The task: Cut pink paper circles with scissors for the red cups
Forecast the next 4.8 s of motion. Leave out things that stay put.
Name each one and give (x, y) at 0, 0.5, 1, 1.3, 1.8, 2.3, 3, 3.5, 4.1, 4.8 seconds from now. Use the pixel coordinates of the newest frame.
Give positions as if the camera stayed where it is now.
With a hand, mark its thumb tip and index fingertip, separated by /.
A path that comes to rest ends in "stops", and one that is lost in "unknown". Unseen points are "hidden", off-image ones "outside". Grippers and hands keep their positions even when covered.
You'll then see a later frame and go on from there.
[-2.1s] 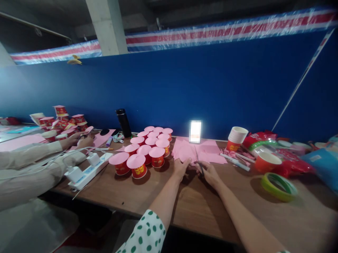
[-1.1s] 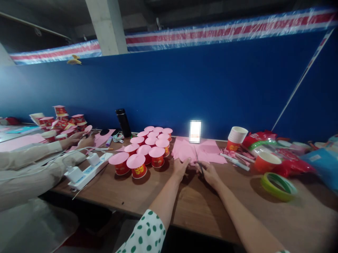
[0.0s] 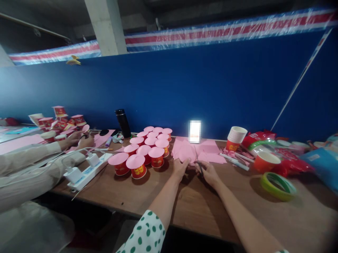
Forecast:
scissors with dark handles: (200, 166) (200, 166) (200, 166) (209, 160) (208, 159) (207, 159) stops
pink paper piece with traced circle: (186, 153) (186, 153) (186, 153) (183, 152) (180, 150) (178, 150) (184, 151) (189, 153) stops
left hand: (190, 158)/(189, 162) (190, 158)/(189, 161) (189, 157)/(188, 160) (187, 156)/(186, 159) (184, 155)/(183, 156) (182, 154)/(181, 155) (188, 155)/(186, 157) (193, 159)/(191, 161) stops
right hand: (195, 165)/(193, 162) (195, 165)/(193, 163) (195, 165)/(194, 163) (205, 157)/(205, 157) (204, 162)/(209, 162) (206, 162)/(208, 157) (203, 162)/(204, 158) stops

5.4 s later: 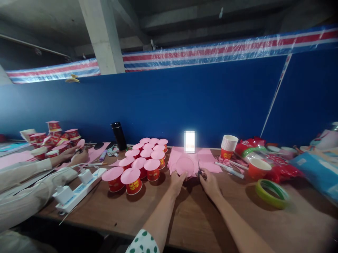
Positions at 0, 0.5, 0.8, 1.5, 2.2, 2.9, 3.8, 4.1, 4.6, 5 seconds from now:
scissors with dark handles: (200, 171) (200, 171) (200, 172) (200, 172) (199, 172) (200, 171) (193, 175) stops
right hand: (199, 173)/(198, 169) (198, 173)/(197, 170) (198, 173)/(197, 170) (198, 173)/(197, 170) (198, 174)/(197, 170) (197, 172)/(197, 169) (191, 178)/(189, 173) stops

